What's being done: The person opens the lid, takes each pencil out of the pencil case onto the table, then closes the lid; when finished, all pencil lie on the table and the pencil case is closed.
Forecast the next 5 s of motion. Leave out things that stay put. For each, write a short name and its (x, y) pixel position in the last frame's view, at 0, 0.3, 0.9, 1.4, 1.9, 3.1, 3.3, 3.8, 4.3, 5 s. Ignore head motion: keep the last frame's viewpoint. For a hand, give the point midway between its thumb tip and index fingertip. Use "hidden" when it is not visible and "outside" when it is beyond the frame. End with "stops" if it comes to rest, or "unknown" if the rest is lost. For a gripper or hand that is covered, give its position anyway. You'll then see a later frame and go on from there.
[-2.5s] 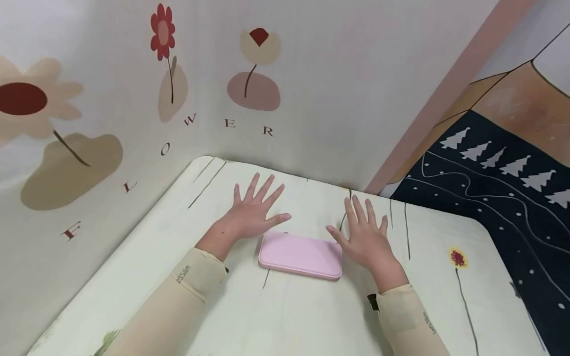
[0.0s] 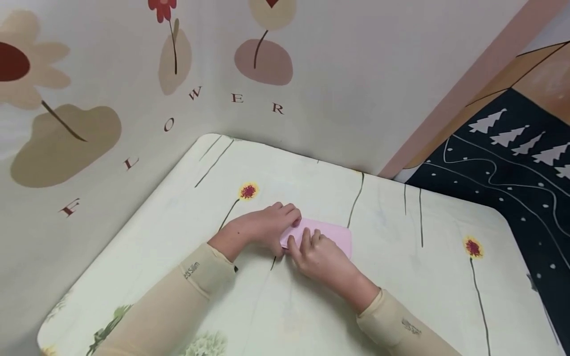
left hand: (282, 241) (282, 240) (281, 233) (279, 217) (279, 218) (275, 229) (275, 230) unknown
right hand: (290, 240) (291, 242) (293, 245) (304, 222) (312, 201) (309, 210) (310, 210) (307, 212) (298, 229) (297, 232)

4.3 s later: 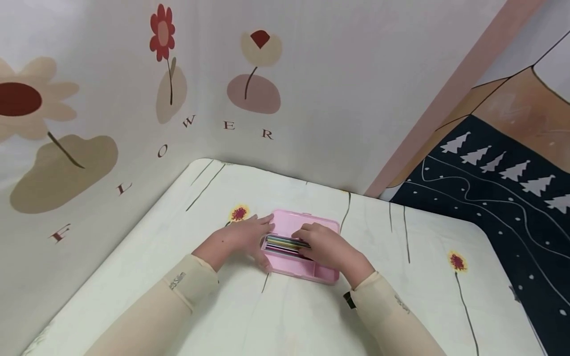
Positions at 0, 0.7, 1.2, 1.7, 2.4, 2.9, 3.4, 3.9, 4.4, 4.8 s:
dark blue pencil: hidden hidden hidden (303, 246) (346, 241) (362, 249) (363, 251) (362, 250) (366, 245) (366, 245)
right hand: (288, 247) (288, 249) (286, 249) (291, 246) (335, 238) (356, 241) (357, 247) (352, 239) (304, 245) (293, 253)

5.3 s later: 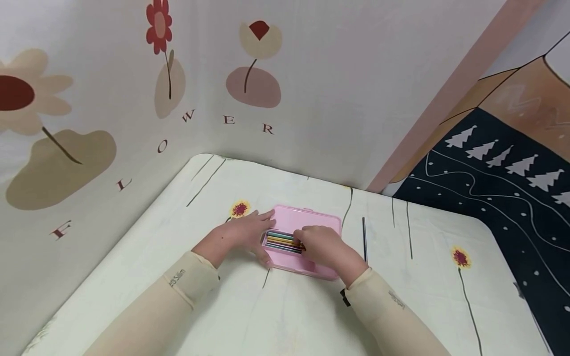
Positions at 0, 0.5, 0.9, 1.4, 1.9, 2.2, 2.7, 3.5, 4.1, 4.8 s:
red pencil: hidden hidden (301, 250) (328, 234) (353, 234) (366, 239) (372, 248) stops
right hand: (292, 250) (287, 246) (289, 248) (314, 238) (343, 226) (358, 229) (365, 241) (361, 231) (322, 226) (292, 245)

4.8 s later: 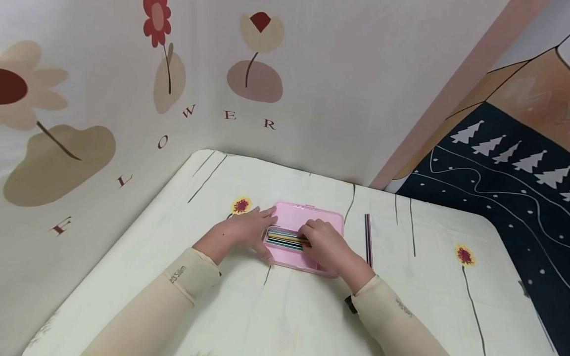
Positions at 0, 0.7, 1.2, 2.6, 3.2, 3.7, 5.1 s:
yellow pencil: hidden (303, 240) (303, 237) (377, 240) (374, 246) stops
right hand: (293, 242) (290, 244) (293, 243) (367, 236) (366, 241) (367, 240) (292, 243)

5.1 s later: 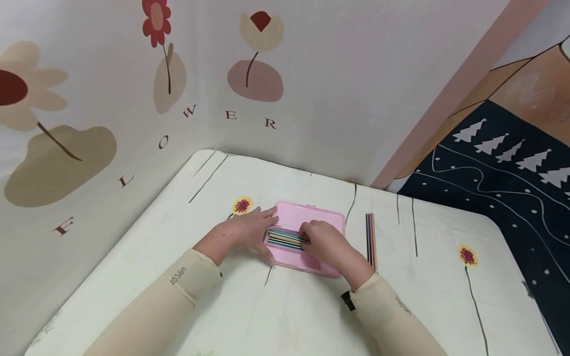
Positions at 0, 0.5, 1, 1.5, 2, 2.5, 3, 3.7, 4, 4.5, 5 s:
yellow pencil: hidden hidden (303, 244) (303, 241) (309, 234) (337, 237) (359, 238) (379, 243) stops
right hand: (293, 242) (291, 244) (292, 246) (289, 242) (298, 237) (324, 230) (351, 227) (370, 234) stops

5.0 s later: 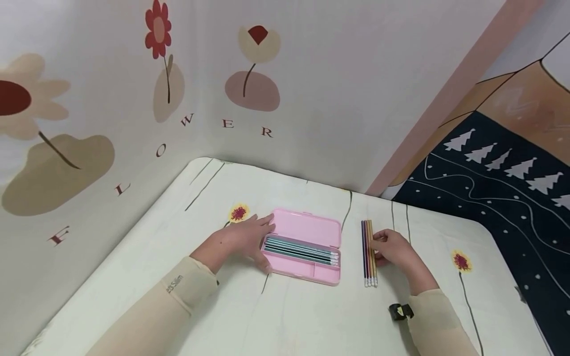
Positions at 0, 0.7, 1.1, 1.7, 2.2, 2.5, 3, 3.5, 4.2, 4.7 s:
teal pencil: hidden hidden hidden hidden hidden hidden hidden (300, 244) (322, 235) (351, 238)
right hand: (365, 242) (364, 238) (320, 242) (293, 251) (289, 253) (288, 253) (288, 251) (290, 248) (309, 239) (341, 230)

